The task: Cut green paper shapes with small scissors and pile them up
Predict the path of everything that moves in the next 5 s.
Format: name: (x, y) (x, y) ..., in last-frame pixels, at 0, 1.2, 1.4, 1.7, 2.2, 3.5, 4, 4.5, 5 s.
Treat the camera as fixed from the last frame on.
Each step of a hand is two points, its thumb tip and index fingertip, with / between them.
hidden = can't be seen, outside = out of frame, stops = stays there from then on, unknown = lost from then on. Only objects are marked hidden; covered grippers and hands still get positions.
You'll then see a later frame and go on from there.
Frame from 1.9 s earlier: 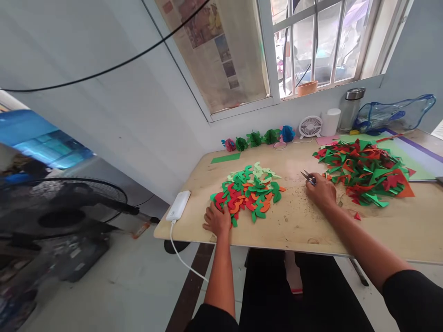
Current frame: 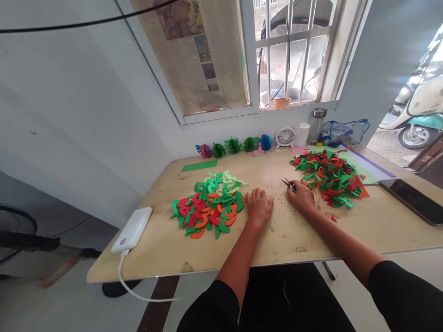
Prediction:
left hand: (273, 199)/(268, 193) (353, 244)/(351, 228) (336, 255)/(339, 257) (303, 279)/(305, 281) (297, 321)/(302, 326) (230, 210)/(233, 207) (229, 209)/(230, 203) (230, 209)/(233, 204) (253, 199)/(256, 196)
right hand: (290, 190)/(288, 185) (326, 175)/(323, 174) (322, 174)/(321, 170) (322, 176)/(321, 168) (305, 213)/(299, 206) (302, 217)/(296, 211) (301, 217)/(295, 211) (302, 217)/(296, 212) (278, 186)/(275, 182)

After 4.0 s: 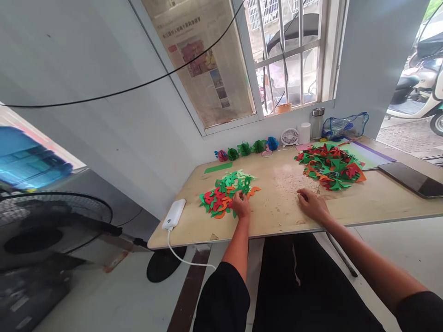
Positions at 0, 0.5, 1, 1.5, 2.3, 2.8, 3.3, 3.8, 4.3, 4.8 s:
left hand: (242, 196)/(242, 192) (242, 195)/(244, 192) (259, 185)/(262, 183) (265, 176)/(266, 176) (256, 176)/(256, 178) (261, 177)/(259, 177) (270, 174)/(267, 179) (272, 175)/(271, 177) stops
right hand: (300, 197)/(296, 194) (300, 197)/(296, 194) (278, 173)/(277, 171) (277, 175)/(275, 172) (275, 173)/(277, 178) (280, 168)/(284, 171) (274, 172)/(277, 175) (274, 172)/(277, 176) (273, 173)/(277, 176) (271, 176)/(274, 179)

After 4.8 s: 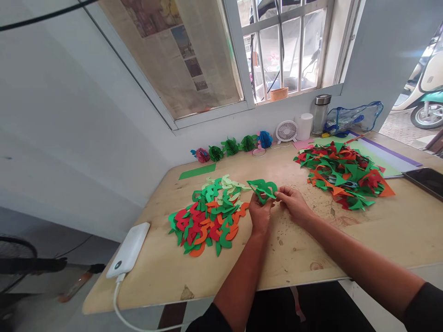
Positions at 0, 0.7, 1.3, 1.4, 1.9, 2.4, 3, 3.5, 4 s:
folded green paper cutouts: (264, 190) (266, 187) (267, 192) (275, 193) (267, 195) (259, 198) stops
left hand: (275, 195)/(268, 193) (271, 191)/(273, 190) (269, 191)/(272, 201) (277, 194)/(277, 207) (263, 198)/(264, 205) (308, 223)/(312, 208) (348, 250)/(335, 233) (315, 201)/(321, 186) (295, 190)/(295, 177)
right hand: (273, 194)/(276, 196) (274, 193)/(278, 197) (276, 189)/(274, 195) (276, 188)/(275, 195) (280, 187)/(277, 193) (278, 201)/(275, 208) (281, 214)/(280, 209) (290, 181)/(291, 185) (326, 155)/(324, 155)

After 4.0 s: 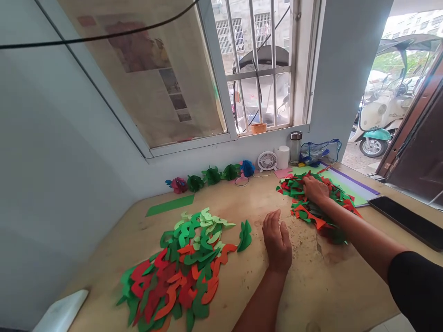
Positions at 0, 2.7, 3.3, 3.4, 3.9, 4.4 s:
right hand: (305, 185)/(303, 184) (294, 181)/(295, 183) (289, 163)/(291, 161) (289, 165)/(292, 165) (293, 164)/(294, 166) (300, 162)/(302, 166)

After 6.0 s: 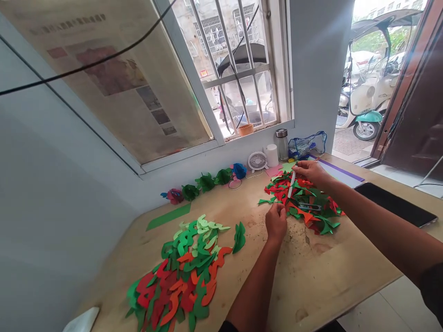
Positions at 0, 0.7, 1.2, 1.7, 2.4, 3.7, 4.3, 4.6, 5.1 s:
pile of red and green paper scraps: (303, 200) (303, 200) (303, 200) (303, 200) (306, 191) (309, 196) (304, 198) stops
white pen: (291, 185) (292, 190) (295, 181) (260, 200) (253, 203) stops
thin white tape roll: hidden hidden hidden hidden hidden hidden (283, 170) (284, 175) (275, 182)
left hand: (283, 209)/(286, 207) (288, 194)/(291, 196) (292, 217)/(297, 208) (286, 234)/(293, 223) (287, 232)/(293, 227) (287, 230)/(293, 227) (288, 231)/(293, 227) (287, 231)/(293, 227) (281, 223)/(284, 217)
right hand: (289, 168)/(294, 171) (286, 176)/(289, 179) (293, 166)/(296, 169) (254, 187)/(257, 191) (265, 200)/(264, 199) (281, 185)/(282, 184) (282, 169)/(283, 172) (283, 166)/(283, 169) (272, 178)/(278, 184)

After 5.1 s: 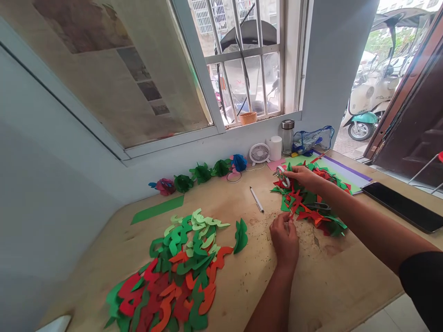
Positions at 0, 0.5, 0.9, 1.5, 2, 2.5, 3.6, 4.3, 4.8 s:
thin white tape roll: (284, 178) (279, 210) (282, 210) (284, 210) (284, 210) (283, 210) (285, 207) (284, 210) (262, 209)
pink craft knife: hidden hidden hidden hidden (275, 173) (258, 174) stops
left hand: (289, 223)/(292, 216) (280, 213)/(275, 204) (282, 216)/(283, 214) (283, 218)/(285, 214) (283, 218)/(286, 214) (283, 216)/(285, 212) (281, 216)/(276, 206) (278, 218)/(275, 209) (257, 217)/(254, 209)
right hand: (281, 173)/(286, 180) (280, 216)/(287, 218) (294, 179)/(300, 182) (284, 169)/(282, 166) (282, 171)/(280, 171) (263, 172)/(263, 173) (287, 195)/(279, 194) (299, 176)/(300, 179) (282, 216)/(282, 215)

